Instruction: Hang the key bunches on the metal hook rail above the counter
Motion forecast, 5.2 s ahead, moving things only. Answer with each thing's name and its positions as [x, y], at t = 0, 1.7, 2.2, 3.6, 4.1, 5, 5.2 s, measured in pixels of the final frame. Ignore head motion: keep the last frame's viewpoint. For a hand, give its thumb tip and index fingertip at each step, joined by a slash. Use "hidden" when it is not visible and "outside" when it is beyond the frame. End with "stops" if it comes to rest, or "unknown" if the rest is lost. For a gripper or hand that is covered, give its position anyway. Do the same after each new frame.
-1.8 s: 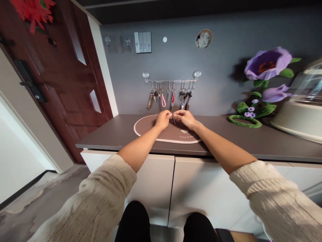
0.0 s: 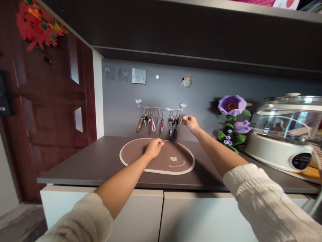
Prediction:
key bunch with tan leather strap: [140, 124] [140, 124] [140, 124] [145, 118] [147, 111] [146, 136] [145, 140]
key bunch with pink loop: [153, 124] [153, 124] [153, 124] [150, 118] [150, 110] [149, 137] [144, 151]
key bunch with dark brown strap: [176, 130] [176, 130] [176, 130] [177, 120] [178, 120] [181, 149] [180, 152]
black key bunch with metal fob: [171, 124] [171, 124] [171, 124] [173, 120] [175, 116] [169, 142] [169, 149]
small dark-headed key bunch: [146, 120] [146, 120] [146, 120] [148, 117] [149, 109] [149, 134] [150, 149]
left hand: [163, 143]/[163, 145] [162, 144]/[155, 126] [155, 156]/[146, 131] [150, 121]/[144, 115] [150, 114]/[149, 109] [152, 140]/[151, 134] [152, 146]/[150, 139]
right hand: [183, 118]/[183, 119] [171, 141]/[178, 128] [172, 156]/[181, 134] [173, 121]/[182, 116] [174, 116]/[182, 113] [167, 144]/[166, 137] [165, 139]/[166, 135]

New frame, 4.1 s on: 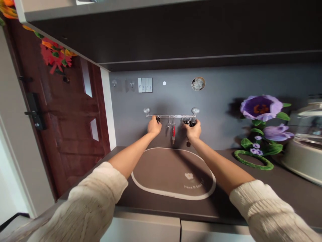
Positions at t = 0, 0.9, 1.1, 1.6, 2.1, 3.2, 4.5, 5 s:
key bunch with tan leather strap: [155, 121] [156, 149] [156, 154] hidden hidden hidden hidden hidden
key bunch with pink loop: [159, 120] [160, 151] [156, 167] stops
key bunch with red tag: [174, 132] [174, 132] [174, 132] [172, 130] [168, 160] stops
key bunch with dark brown strap: [191, 128] [197, 164] [196, 168] stops
black key bunch with metal fob: [187, 122] [182, 152] [183, 160] [183, 160] [183, 160] [183, 160] hidden hidden
small silver key bunch: [168, 128] [168, 128] [168, 128] [169, 121] [170, 113] hidden hidden hidden
small dark-headed key bunch: [157, 119] [159, 148] [161, 165] [163, 166] [161, 166] [161, 166] [161, 166] hidden
left hand: [160, 123]/[158, 118] [163, 154]/[162, 146] [163, 161]/[161, 152] [163, 166]/[165, 154] [162, 160]/[162, 154] [154, 134]/[148, 148] [157, 153]/[156, 154] [160, 161]/[157, 161]
right hand: [185, 124]/[195, 119] [180, 156]/[179, 148] [177, 152]/[178, 146] [170, 130]/[171, 130] [169, 114]/[169, 116] [167, 137]/[173, 154] unknown

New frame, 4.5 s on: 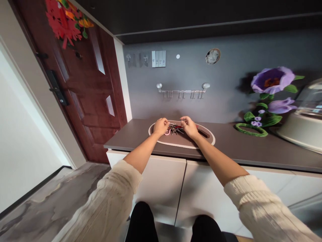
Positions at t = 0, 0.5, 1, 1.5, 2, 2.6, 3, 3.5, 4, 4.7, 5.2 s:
key bunch with tan leather strap: hidden hidden hidden [170, 122] [172, 123] [174, 123] [176, 125] [173, 125] [169, 124] [162, 105] [163, 107]
left hand: [169, 122]/[169, 123] [172, 128]/[169, 129] [170, 123]/[169, 124] [169, 118]/[168, 119] [171, 118]/[170, 120] [172, 119]/[172, 120] [174, 121]/[174, 123] [172, 118]/[172, 122] [163, 115]/[164, 117] [158, 116]/[160, 118] [159, 116]/[160, 118]

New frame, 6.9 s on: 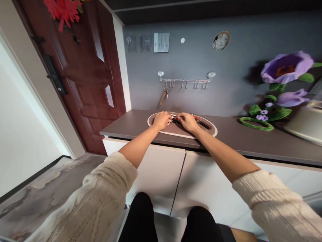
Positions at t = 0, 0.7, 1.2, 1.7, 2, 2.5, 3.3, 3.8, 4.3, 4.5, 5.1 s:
silver key on ring: hidden hidden hidden hidden [173, 118] [173, 115] [170, 100] [171, 90] [170, 92] stops
left hand: [170, 120]/[171, 121] [170, 120]/[170, 122] [172, 116]/[172, 119] [171, 115]/[173, 117] [172, 114]/[173, 116] [170, 111]/[170, 114] [165, 110]/[166, 114] [163, 110]/[165, 113] [164, 109]/[165, 113] [164, 110]/[165, 113] [167, 110]/[168, 114]
right hand: [179, 118]/[176, 119] [178, 118]/[175, 119] [175, 122]/[172, 119] [173, 118]/[174, 118] [174, 117]/[174, 119] [177, 114]/[177, 116] [172, 97]/[173, 100] [172, 86]/[172, 88] [172, 87]/[171, 90] [172, 89]/[171, 91] [174, 98]/[173, 99]

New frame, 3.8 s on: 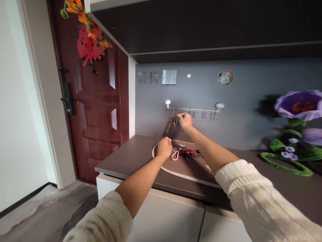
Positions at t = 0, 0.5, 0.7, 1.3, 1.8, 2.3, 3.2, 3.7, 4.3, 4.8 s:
key bunch with red tag: [190, 151] [190, 151] [190, 151] [190, 151] [188, 150] [188, 151] [186, 151] [185, 150] stops
left hand: [169, 139]/[171, 143] [170, 139]/[171, 143] [170, 139]/[171, 143] [173, 141]/[174, 144] [181, 152]/[181, 153] [180, 152]/[180, 154] [182, 152]/[181, 153] [181, 149]/[181, 153] [180, 145]/[182, 146] [179, 144]/[182, 145]
right hand: [178, 115]/[178, 117] [178, 115]/[177, 118] [178, 117]/[176, 119] [181, 127]/[180, 128] [193, 153]/[191, 153] [188, 156]/[188, 156] [189, 150]/[187, 152] [188, 150]/[186, 153] [190, 148]/[189, 152] [184, 154]/[183, 153]

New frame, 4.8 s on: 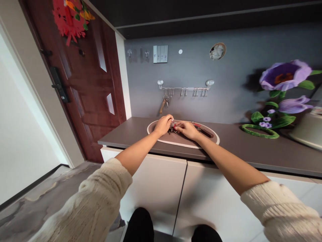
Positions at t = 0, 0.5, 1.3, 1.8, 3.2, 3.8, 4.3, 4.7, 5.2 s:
key bunch with red tag: [175, 126] [177, 123] [180, 122] [181, 116] [173, 99] [173, 99] [173, 99] [172, 100] [172, 103]
right hand: [175, 128]/[175, 127] [180, 120]/[179, 122] [181, 113]/[182, 115] [180, 107]/[180, 110] [173, 93]/[172, 95] [172, 91]/[172, 93] [172, 92]/[171, 94] [174, 93]/[172, 96] [171, 99]/[174, 92]

